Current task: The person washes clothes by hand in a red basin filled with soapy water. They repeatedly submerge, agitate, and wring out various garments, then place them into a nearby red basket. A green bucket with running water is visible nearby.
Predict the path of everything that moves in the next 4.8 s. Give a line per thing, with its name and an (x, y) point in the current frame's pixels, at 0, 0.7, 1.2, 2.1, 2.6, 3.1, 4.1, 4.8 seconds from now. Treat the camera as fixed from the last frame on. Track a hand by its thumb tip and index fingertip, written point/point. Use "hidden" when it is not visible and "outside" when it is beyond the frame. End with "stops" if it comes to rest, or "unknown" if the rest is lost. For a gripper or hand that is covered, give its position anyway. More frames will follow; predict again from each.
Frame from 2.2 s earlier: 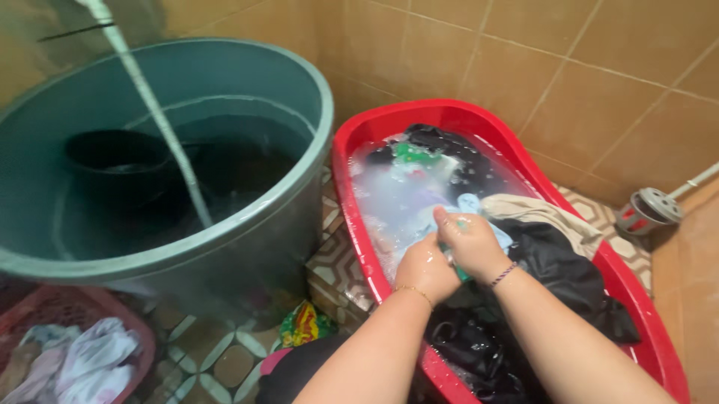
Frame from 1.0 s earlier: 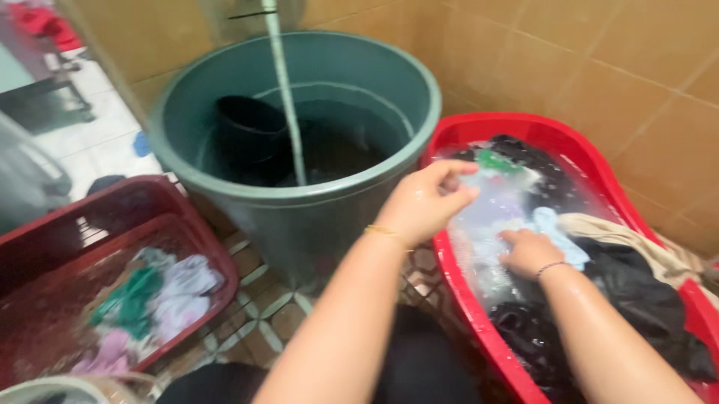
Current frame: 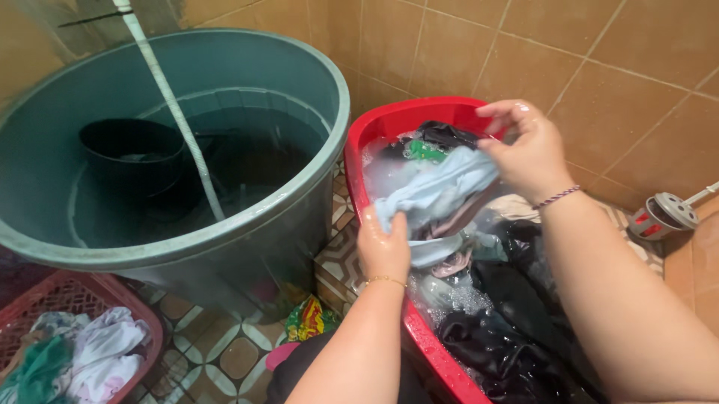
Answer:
light blue and taupe garments: (440, 202) (421, 216) (461, 196) (502, 128) (424, 206) (430, 188) (464, 182) (460, 228)
left hand: (401, 217)/(388, 208) (412, 210)/(369, 196) (399, 219)/(380, 193) (435, 233)/(422, 210) (398, 225)/(378, 194) (446, 247)/(389, 188) (414, 202)/(403, 198) (437, 212)/(469, 227)
right hand: (481, 143)/(482, 113) (465, 221)/(466, 225) unknown

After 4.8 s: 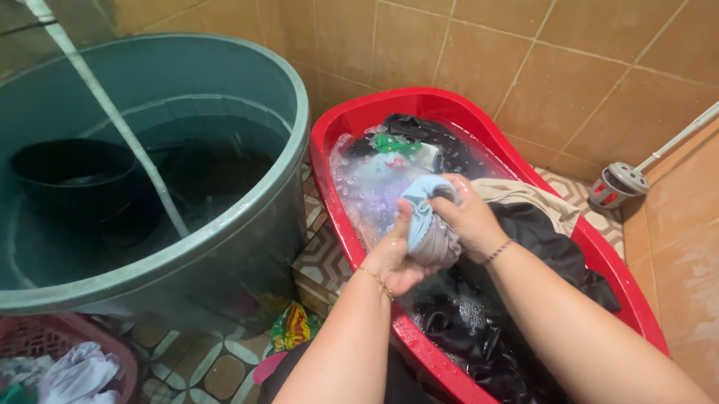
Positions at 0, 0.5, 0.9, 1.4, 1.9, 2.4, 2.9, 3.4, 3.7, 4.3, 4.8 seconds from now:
light blue and taupe garments: (430, 221) (406, 231) (380, 221) (81, 331) outside stops
peach and navy garments: hidden hidden hidden hidden hidden hidden (419, 223) (393, 197) (380, 214) (478, 143) (388, 211)
left hand: (406, 207)/(440, 218) (445, 247)/(442, 245) (424, 233)/(416, 225) (163, 331)/(91, 313) outside (331, 217)/(322, 204) (424, 239)/(387, 203) (374, 211)/(367, 211) (381, 220)/(359, 206) (384, 207)/(371, 188) (443, 251)/(442, 208)
right hand: (427, 205)/(428, 180) (386, 241)/(387, 222) (374, 224)/(375, 216) (145, 262)/(111, 191) (279, 225)/(275, 195) (386, 266)/(378, 252) (440, 161)/(428, 174) (444, 162)/(431, 151) (434, 238)/(433, 225) (535, 51)/(535, 56) (423, 190)/(413, 195)

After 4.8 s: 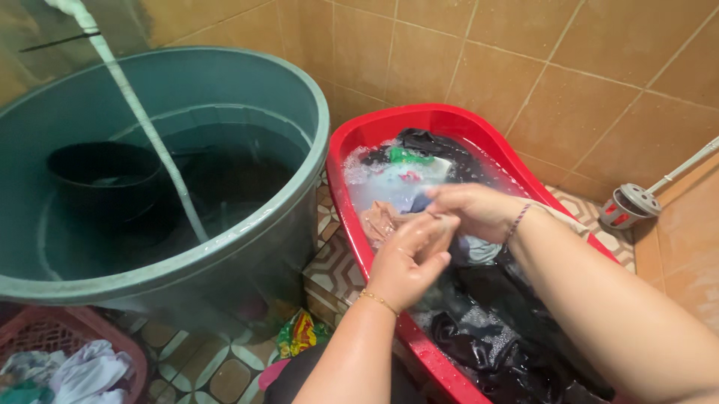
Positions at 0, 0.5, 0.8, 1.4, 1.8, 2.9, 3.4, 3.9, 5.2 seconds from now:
peach and navy garments: (395, 219) (472, 131) (420, 233) (405, 232) (451, 189) (419, 243) (433, 271) (395, 233) outside
left hand: (447, 258)/(447, 217) (405, 238)/(386, 216) (380, 233)/(356, 212) (419, 248)/(369, 197) (424, 245)/(405, 213) (397, 211)/(424, 225) (445, 262)/(445, 265) (433, 253)/(429, 256) (354, 255)/(341, 232)
right hand: (430, 200)/(420, 205) (546, 12)/outside (422, 193)/(422, 184) (400, 229)/(387, 211) (495, 138)/(492, 108) (419, 251)/(429, 220) (411, 248)/(410, 239) (385, 235)/(392, 231) (389, 259)/(385, 236)

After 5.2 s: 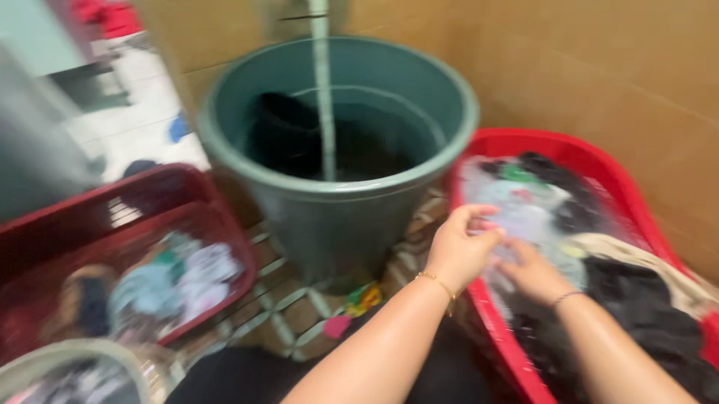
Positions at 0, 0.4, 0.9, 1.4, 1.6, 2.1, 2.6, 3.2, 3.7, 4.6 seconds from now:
grey-green garment: (567, 267) (567, 267) (606, 244) (606, 297) stops
lavender and yellow garments: hidden (569, 224) (569, 224) (569, 224) (569, 224) (569, 224) (616, 183) (545, 229) (678, 129) (565, 227)
left hand: (492, 234)/(484, 213) (504, 239)/(495, 210) (517, 240)/(509, 214) (492, 225)/(481, 210) (491, 225)/(479, 210) (496, 228)/(485, 212) (497, 227)/(486, 211) (498, 228)/(486, 213) (497, 227)/(486, 211) (523, 227)/(526, 220)
right hand: (497, 262)/(499, 242) (507, 298)/(508, 286) (652, 210)/(631, 216) (559, 300)/(554, 286) (544, 305)/(539, 295) (571, 263)/(573, 253) (634, 166)/(641, 156) (537, 225)/(537, 226) (688, 84)/(683, 92) (573, 218)/(572, 204)

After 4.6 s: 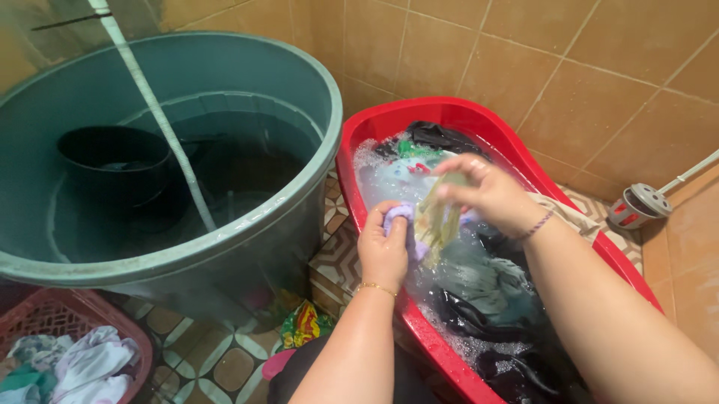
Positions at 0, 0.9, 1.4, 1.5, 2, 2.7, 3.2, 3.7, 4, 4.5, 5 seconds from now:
lavender and yellow garments: (425, 222) (448, 211) (438, 219) (438, 215) (439, 186) (409, 220) (421, 222) (378, 216) (84, 298) outside outside
left hand: (402, 216)/(403, 208) (404, 233)/(386, 204) (398, 227)/(380, 201) (412, 231)/(381, 194) (441, 230)/(428, 219) (428, 229)/(428, 227) (449, 251)/(450, 242) (396, 235)/(350, 218) (60, 363)/outside (216, 342)/(220, 316) (429, 218)/(423, 215)
right hand: (442, 193)/(437, 177) (472, 163)/(459, 157) (420, 259)/(416, 256) (416, 250)/(410, 247) (482, 129)/(479, 115) (438, 203)/(418, 193) (396, 230)/(413, 226) (359, 202)/(358, 194) (260, 204)/(288, 133) (409, 207)/(424, 179) (467, 224)/(452, 211)

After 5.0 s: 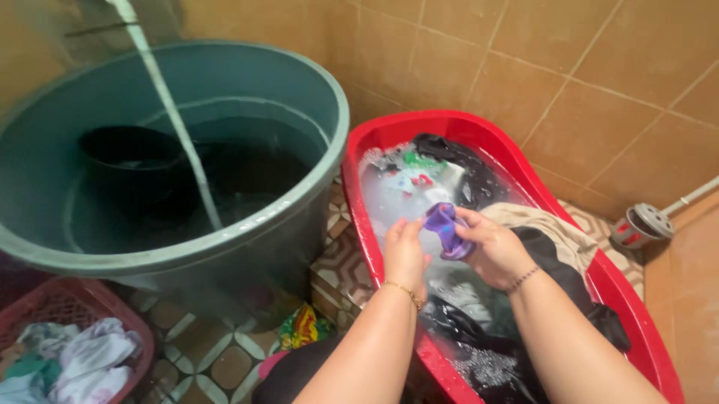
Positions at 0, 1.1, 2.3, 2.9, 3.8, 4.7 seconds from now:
purple patterned sock: (447, 229) (470, 222) (472, 219) (402, 214) outside hidden
left hand: (418, 223)/(414, 219) (415, 216)/(416, 214) (415, 225)/(418, 213) (410, 215)/(404, 218) (148, 401)/(124, 358) (394, 214)/(379, 197)
right hand: (457, 229)/(443, 216) (517, 225)/(529, 206) (524, 224)/(529, 211) (476, 244)/(478, 219) (303, 258)/(288, 254) (392, 210)/(398, 191)

